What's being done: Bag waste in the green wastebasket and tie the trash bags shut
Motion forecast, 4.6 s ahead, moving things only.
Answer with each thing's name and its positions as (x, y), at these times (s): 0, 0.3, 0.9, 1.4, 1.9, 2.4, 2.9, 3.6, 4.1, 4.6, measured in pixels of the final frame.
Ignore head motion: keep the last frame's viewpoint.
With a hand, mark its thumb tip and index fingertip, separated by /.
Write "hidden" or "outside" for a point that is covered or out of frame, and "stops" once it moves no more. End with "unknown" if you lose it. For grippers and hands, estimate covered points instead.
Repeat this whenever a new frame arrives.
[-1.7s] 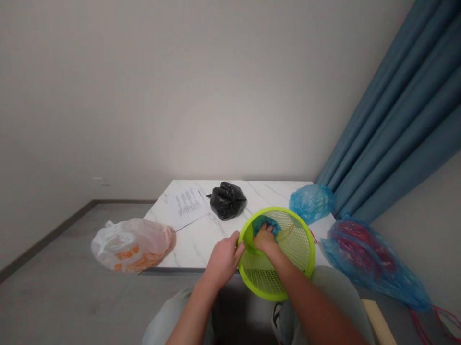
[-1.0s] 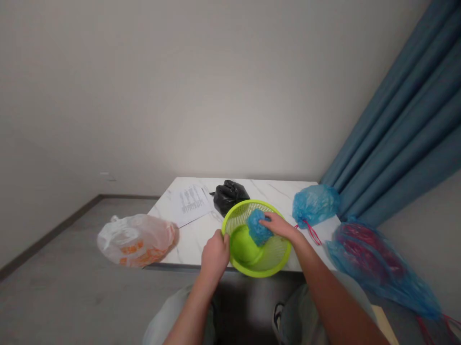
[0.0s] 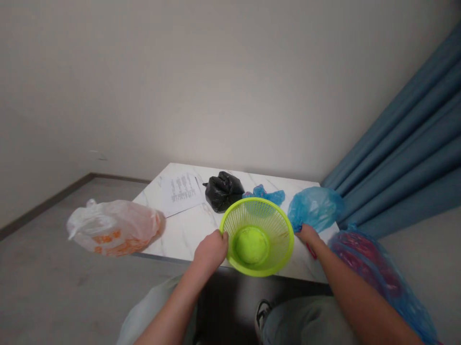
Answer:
green mesh wastebasket: (256, 238) (260, 237) (258, 252) stops
blue trash bag with red drawstring: (316, 209) (320, 202) (362, 194) hidden hidden hidden (207, 246) hidden (182, 250) (172, 254)
left hand: (226, 231)/(222, 241) (229, 224)/(224, 231) (331, 200)/(349, 158) (289, 163)/(291, 164) (227, 160)/(231, 167) (261, 181)/(251, 153) (215, 174)/(220, 164) (199, 161)/(210, 158) (207, 165)/(216, 157) (196, 171)/(200, 165)
right hand: (297, 231)/(300, 229) (313, 216)/(312, 212) (357, 188)/(345, 176) (330, 182)/(333, 162) (323, 166)/(329, 166) (297, 171)/(276, 173) (348, 163)/(349, 165) (349, 199)/(343, 171) (327, 175)/(323, 176) (326, 202)/(322, 180)

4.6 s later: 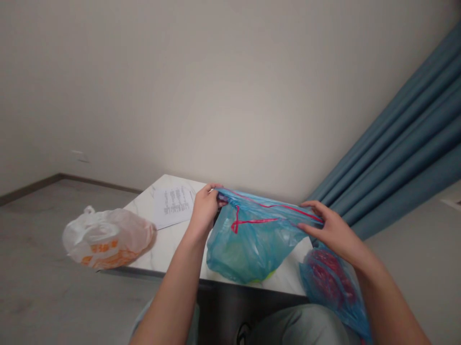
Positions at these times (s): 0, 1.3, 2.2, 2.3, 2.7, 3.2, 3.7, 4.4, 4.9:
blue trash bag with red drawstring: (252, 235) (241, 240) (256, 249) (256, 249) (253, 243) (253, 249) (253, 249) (253, 254) (254, 253)
left hand: (221, 192)/(223, 188) (217, 213)/(217, 217) (232, 223)/(226, 230) (233, 223)/(227, 230) (230, 211)/(230, 218) (232, 227)/(228, 230) (228, 242)/(232, 223) (218, 248)/(220, 250) (223, 269)/(225, 264)
right hand: (307, 220)/(304, 207) (260, 243)/(254, 236) (292, 237)/(290, 236) (291, 236)/(289, 237) (278, 225)/(278, 235) (268, 237)/(270, 239) (280, 254)/(280, 245) (276, 282)/(278, 282) (270, 291)/(268, 296)

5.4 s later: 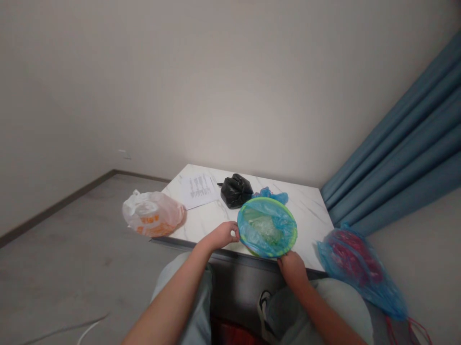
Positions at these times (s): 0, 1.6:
clear plastic wrapper with green print: (265, 229) (275, 215)
left hand: (238, 240)/(239, 241) (244, 213)/(244, 207)
right hand: (281, 258)/(280, 261) (286, 203)/(279, 207)

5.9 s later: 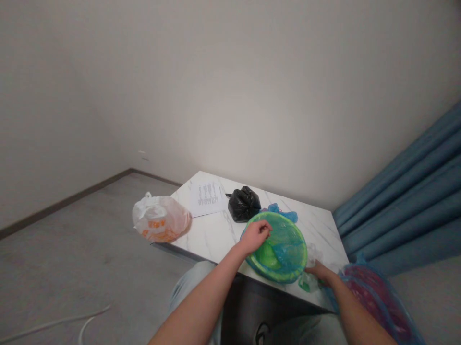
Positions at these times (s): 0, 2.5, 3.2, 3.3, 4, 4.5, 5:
clear plastic wrapper with green print: (310, 271) (276, 249) stops
left hand: (268, 231)/(273, 232) (255, 233)/(251, 239) (253, 238)/(249, 239) (253, 239)/(250, 238) (255, 230)/(252, 231) (249, 225)/(251, 223) (249, 236)/(247, 240)
right hand: (310, 257)/(316, 260) (303, 242)/(300, 247) (305, 238)/(308, 241) (305, 239)/(306, 243) (298, 240)/(297, 243) (302, 239)/(299, 247) (303, 228)/(297, 232)

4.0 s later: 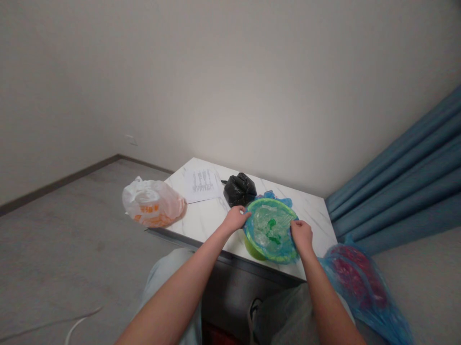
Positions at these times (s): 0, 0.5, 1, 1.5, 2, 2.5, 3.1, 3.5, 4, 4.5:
left hand: (251, 214)/(247, 215) (245, 209)/(246, 207) (245, 219)/(243, 223) (242, 224)/(241, 226) (241, 224)/(240, 228) (243, 217)/(238, 222) (246, 229)/(248, 213) (244, 223)/(248, 216) (248, 229)/(242, 232) (247, 221)/(240, 223)
right hand: (292, 223)/(292, 226) (296, 222)/(293, 229) (297, 212)/(291, 216) (289, 217)/(287, 217) (289, 217)/(287, 217) unknown

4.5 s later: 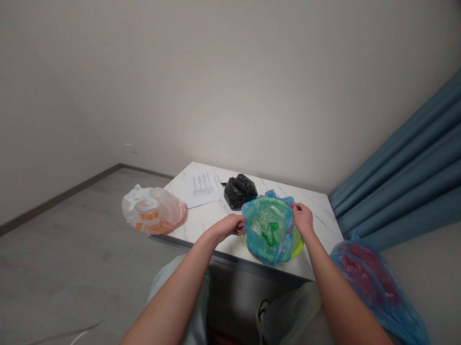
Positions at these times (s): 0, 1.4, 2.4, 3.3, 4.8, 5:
blue trash bag with red drawstring: (269, 232) (275, 234) (278, 226) stops
clear plastic wrapper with green print: (269, 231) (275, 229) (277, 224) (276, 225) (276, 236) (276, 236)
left hand: (247, 223)/(240, 226) (252, 211)/(255, 207) (245, 199)/(249, 204) (240, 211)/(239, 210) (241, 209)/(241, 206) (238, 205)/(238, 203)
right hand: (294, 206)/(290, 207) (308, 202)/(313, 207) (324, 214)/(321, 205) (328, 220)/(321, 223) (323, 218)/(321, 219) (321, 218)/(321, 221)

